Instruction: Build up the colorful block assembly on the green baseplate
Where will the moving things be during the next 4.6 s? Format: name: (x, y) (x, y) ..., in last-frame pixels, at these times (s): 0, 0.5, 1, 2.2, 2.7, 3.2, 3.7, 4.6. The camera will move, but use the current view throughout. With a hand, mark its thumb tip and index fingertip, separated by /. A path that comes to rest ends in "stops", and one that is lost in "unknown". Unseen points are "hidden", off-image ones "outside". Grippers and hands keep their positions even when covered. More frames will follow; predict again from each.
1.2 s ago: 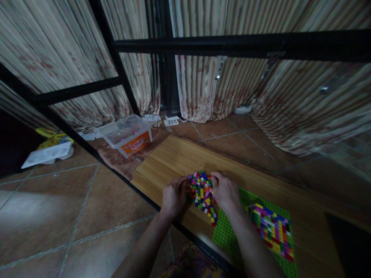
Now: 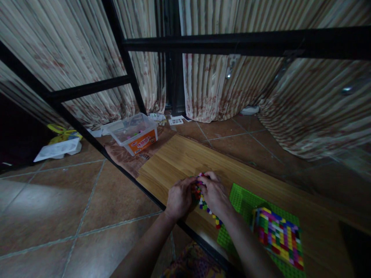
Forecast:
small magenta brick: hidden hidden hidden (208, 192) (219, 187) (218, 180) hidden hidden
left hand: (190, 186)/(198, 180) (193, 187)/(199, 181) (192, 186)/(198, 181) (207, 194)/(210, 192) (200, 186)/(202, 186) (201, 182)/(205, 184) (190, 178)/(195, 171) (198, 181)/(199, 169)
right hand: (202, 185)/(196, 180) (203, 186)/(199, 183) (203, 189)/(201, 189) (209, 195)/(202, 190) (222, 187)/(216, 182) (221, 182)/(214, 179) (221, 182)/(214, 180) (229, 186)/(221, 180)

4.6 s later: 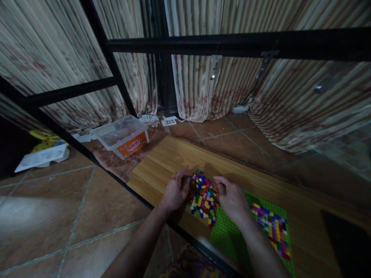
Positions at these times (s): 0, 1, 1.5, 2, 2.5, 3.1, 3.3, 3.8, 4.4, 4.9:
small lime green brick: hidden hidden hidden hidden hidden hidden hidden (201, 209) (214, 216) (209, 214)
left hand: (189, 182)/(190, 169) (198, 219)/(191, 181) (194, 207)/(191, 179) (187, 209)/(186, 184) (184, 205)/(182, 185) (183, 205)/(185, 188) (184, 205)/(185, 188) (190, 202)/(189, 186) (216, 220)/(217, 214) (212, 218)/(211, 208)
right hand: (220, 184)/(212, 179) (215, 199)/(209, 194) (209, 192)/(204, 189) (218, 211)/(211, 209) (213, 213)/(211, 215) (199, 212)/(194, 210) (199, 210)/(195, 211) (207, 213)/(203, 215) (216, 219)/(213, 212) (220, 220)/(213, 213)

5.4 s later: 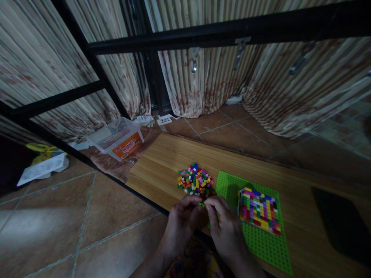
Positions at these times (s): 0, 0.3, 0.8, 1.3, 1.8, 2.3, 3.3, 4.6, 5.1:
long pink brick: hidden hidden hidden hidden hidden hidden (213, 182) (238, 220) (241, 218)
small lime green brick: (202, 205) (200, 205) (222, 215) hidden hidden hidden hidden hidden hidden
left hand: (202, 207)/(203, 203) (203, 207)/(201, 204) (199, 189)/(199, 186) (190, 167)/(197, 166) (191, 169)/(198, 168) (195, 166)/(202, 157) (183, 162)/(186, 156) (188, 166)/(190, 158) (208, 192)/(215, 187)
right hand: (210, 206)/(202, 206) (208, 213)/(200, 204) (228, 221)/(221, 216) (212, 198)/(207, 198) (211, 186)/(206, 185) (205, 172)/(203, 172) (212, 186)/(212, 181) (237, 225)/(233, 218) (241, 224)/(238, 216)

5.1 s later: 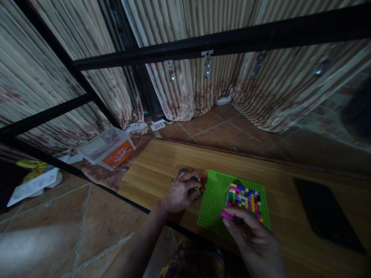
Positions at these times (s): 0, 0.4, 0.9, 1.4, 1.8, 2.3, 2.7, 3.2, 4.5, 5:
long pink brick: (226, 215) (226, 216) (228, 218) (237, 213) (263, 205) (254, 196) (253, 200) hidden hidden (242, 191)
left hand: (197, 193)/(204, 187) (197, 185)/(202, 186) (197, 173)/(202, 175) (192, 173)/(199, 176) (193, 176)/(202, 174) (225, 197)/(227, 183) (223, 205)/(223, 193) (187, 201)/(191, 201) (177, 197)/(179, 196) (179, 195)/(178, 195)
right hand: (225, 221)/(223, 213) (225, 222)/(223, 214) (228, 226)/(226, 218) (237, 220)/(234, 209) (263, 210)/(259, 203) (258, 197)/(251, 194) (252, 205)/(248, 201) (204, 200)/(199, 199) (242, 204)/(238, 200) (244, 190)/(242, 190)

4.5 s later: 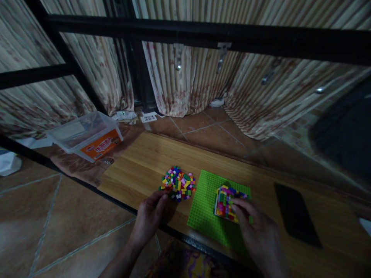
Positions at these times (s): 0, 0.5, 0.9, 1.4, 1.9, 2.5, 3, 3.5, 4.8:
long pink brick: hidden (233, 194) (233, 194) (233, 194) hidden hidden (192, 208) (216, 217) (244, 193)
left hand: (168, 196)/(170, 195) (171, 195)/(169, 194) (170, 195)/(169, 194) (170, 196)/(168, 196) (171, 195)/(169, 194) (168, 198)/(168, 193) (192, 209)/(191, 200) (219, 221)/(217, 212) (228, 211)/(219, 187)
right hand: (233, 206)/(228, 202) (236, 192)/(232, 192) (234, 192)/(233, 193) (233, 193)/(232, 193) (237, 185)/(231, 184) (235, 188)/(229, 186) (212, 223)/(206, 213) (221, 224)/(214, 217) (242, 195)/(241, 187)

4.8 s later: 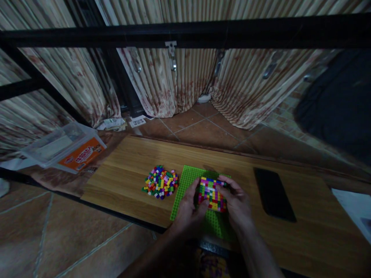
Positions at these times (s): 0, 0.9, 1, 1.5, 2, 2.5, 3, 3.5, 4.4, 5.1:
left hand: (206, 201)/(199, 180) (205, 201)/(200, 181) (205, 201)/(200, 181) (207, 204)/(202, 182) (208, 205)/(203, 183) (208, 205)/(203, 182) (211, 210)/(209, 192) unknown
right hand: (217, 185)/(219, 178) (220, 183)/(219, 176) (223, 177)/(219, 175) (198, 157)/(198, 157) (197, 160)/(201, 166) (198, 159)/(197, 162) (179, 188)/(177, 188) (180, 189)/(176, 192) (223, 187)/(223, 187) (230, 183)/(231, 181)

